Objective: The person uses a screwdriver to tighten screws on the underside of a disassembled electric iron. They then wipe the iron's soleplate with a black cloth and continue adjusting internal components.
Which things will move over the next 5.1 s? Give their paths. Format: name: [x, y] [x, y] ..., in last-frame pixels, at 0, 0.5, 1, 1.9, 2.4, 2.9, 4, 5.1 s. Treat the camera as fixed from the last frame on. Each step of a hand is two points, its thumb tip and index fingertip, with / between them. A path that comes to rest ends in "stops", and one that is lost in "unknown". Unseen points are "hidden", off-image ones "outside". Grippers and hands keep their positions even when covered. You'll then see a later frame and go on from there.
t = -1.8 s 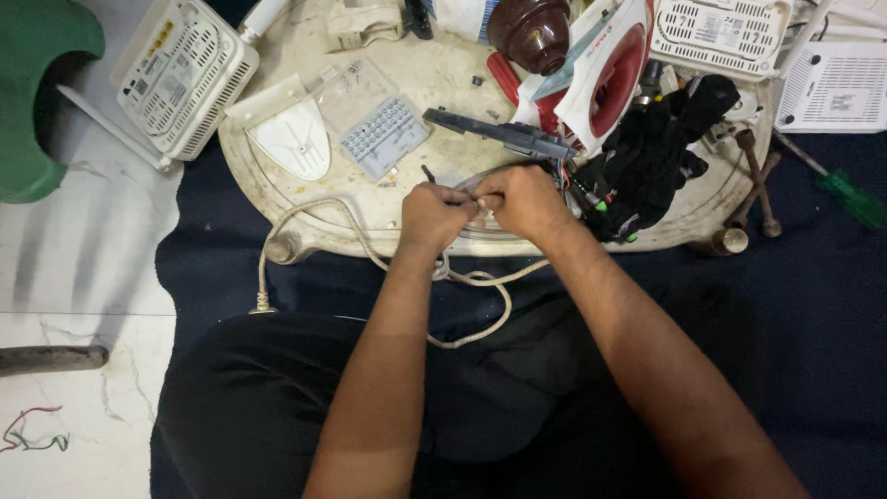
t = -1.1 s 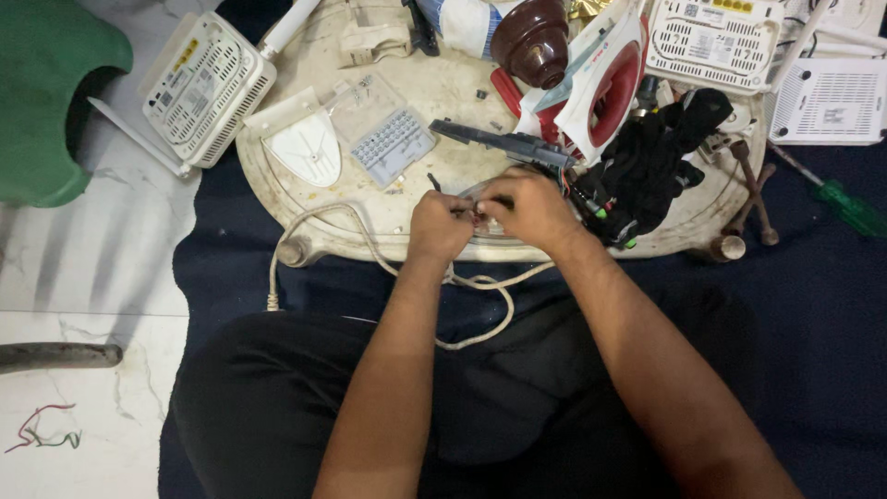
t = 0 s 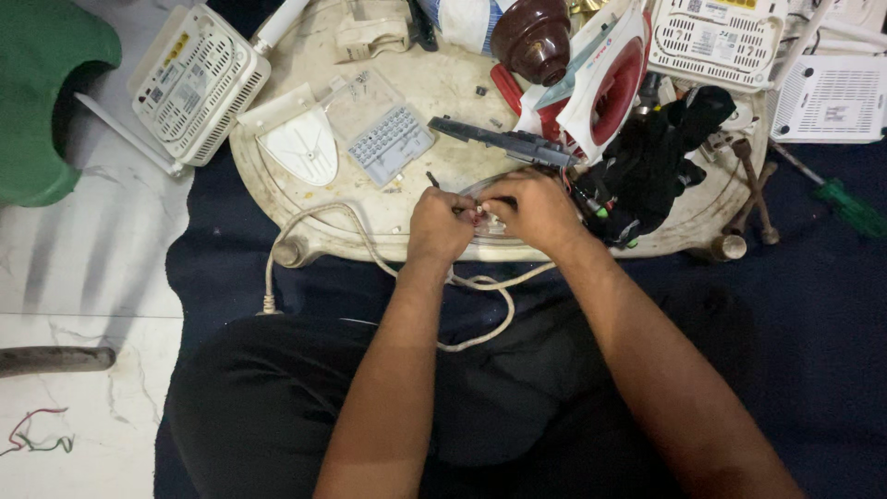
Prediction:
left hand: [474, 215]/[475, 208] [474, 216]/[471, 207] [472, 216]/[473, 205] [422, 226]/[421, 203] [401, 218]/[403, 208] [472, 199]/[469, 188] [469, 218]/[474, 206] [461, 223]/[470, 208]
right hand: [489, 208]/[485, 196] [483, 212]/[487, 208] [482, 209]/[484, 201] [499, 206]/[486, 201] [494, 213]/[488, 203] [481, 216]/[481, 198] [482, 221]/[484, 210] [496, 220]/[487, 219]

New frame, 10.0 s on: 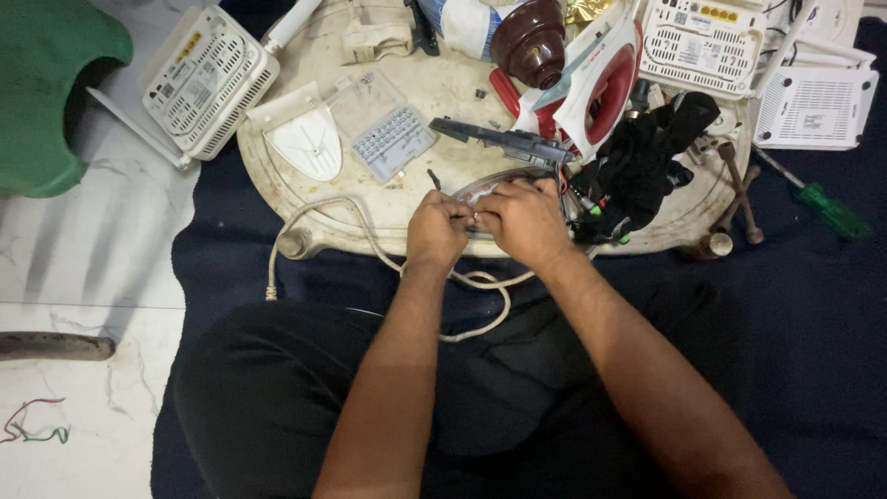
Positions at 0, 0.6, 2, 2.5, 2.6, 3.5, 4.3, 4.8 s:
left hand: [468, 219]/[471, 216] [469, 223]/[469, 220] [468, 224]/[470, 218] [465, 224]/[470, 216] [466, 223]/[472, 215] [471, 193]/[467, 182] [475, 181]/[468, 172] [444, 200]/[440, 186]
right hand: [481, 219]/[480, 214] [479, 223]/[481, 215] [478, 224]/[482, 218] [476, 222]/[480, 215] [479, 222]/[483, 212] [505, 162]/[498, 150] [488, 111]/[492, 107] [493, 211]/[486, 183]

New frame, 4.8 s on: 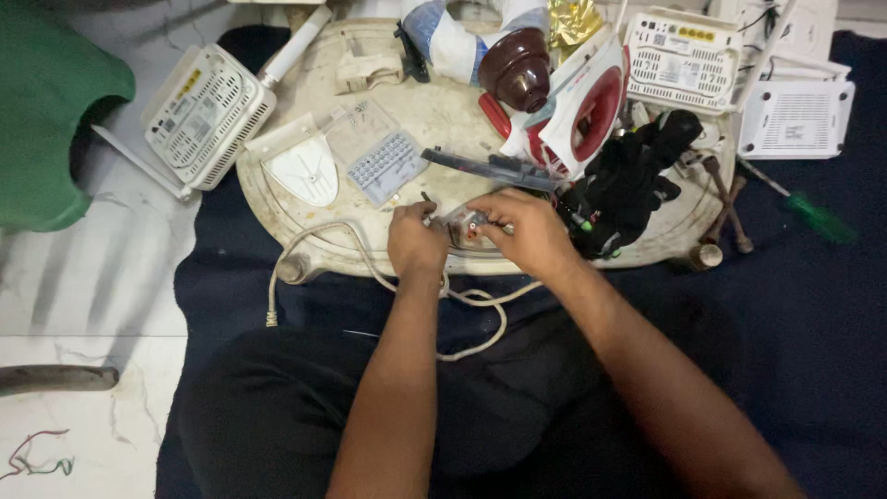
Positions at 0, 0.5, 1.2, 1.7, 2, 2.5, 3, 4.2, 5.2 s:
metal iron soleplate: [491, 227] [491, 227] [491, 227] [491, 227] [491, 227] [521, 249] stops
gray plastic iron cover: [493, 169] [493, 169] [496, 177] [494, 208] [502, 212] [506, 214] [508, 216] stops
left hand: [436, 220]/[431, 207] [479, 222]/[475, 207] [422, 219]/[419, 197] [451, 217]/[435, 206] [460, 227]/[444, 205] [494, 263]/[458, 197] [496, 260]/[463, 197] [508, 259]/[490, 201] [502, 269]/[477, 194]
right hand: [482, 230]/[475, 204] [479, 227]/[481, 206] [555, 190]/[536, 167] [558, 231]/[551, 218] [544, 209]/[570, 203] [546, 210]/[564, 212] [556, 215]/[562, 216] [552, 223]/[560, 211] [548, 223]/[550, 221]

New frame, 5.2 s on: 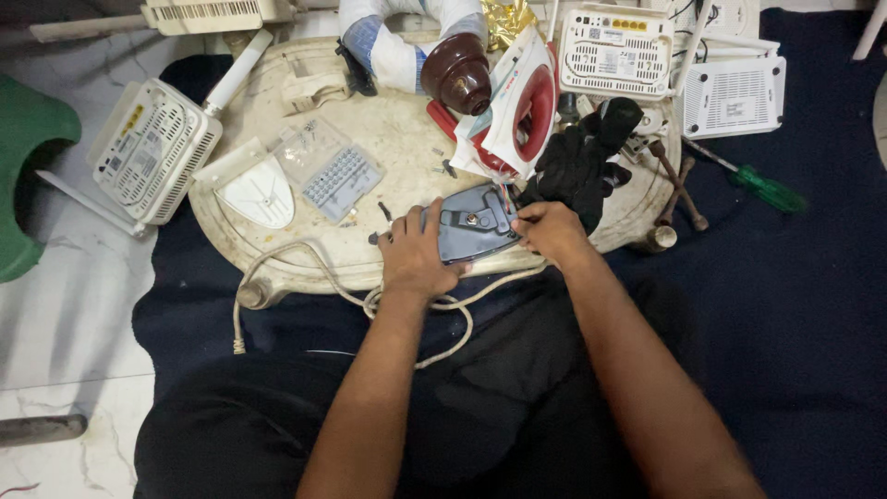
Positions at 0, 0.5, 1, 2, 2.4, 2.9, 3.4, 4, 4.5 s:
metal iron soleplate: [482, 255] [479, 249] [471, 247] [454, 179] [442, 179] [437, 167] [452, 149] [464, 127] [474, 123]
gray plastic iron cover: [468, 225] [468, 217] [466, 211] [467, 210] [468, 207] [464, 201] [478, 195] [470, 198] [459, 205]
red and white iron housing: [514, 108] [514, 108] [514, 108] [514, 108] [514, 108] [513, 104] [512, 94] [501, 89] [485, 100]
left hand: [467, 273]/[435, 200] [467, 266]/[431, 192] [443, 226]/[414, 194] [435, 213]/[419, 193] [445, 208]/[421, 188] [461, 206]/[415, 178] [478, 197]/[433, 162] [451, 155]/[440, 147] [435, 155]/[437, 154]
right hand: [513, 223]/[516, 219] [511, 196]/[508, 214] [512, 189]/[497, 202] [486, 195]/[490, 172] [514, 175]/[502, 166] [514, 177]/[503, 169] [546, 155]/[517, 141] [506, 156]/[494, 148] [490, 162]/[492, 144]

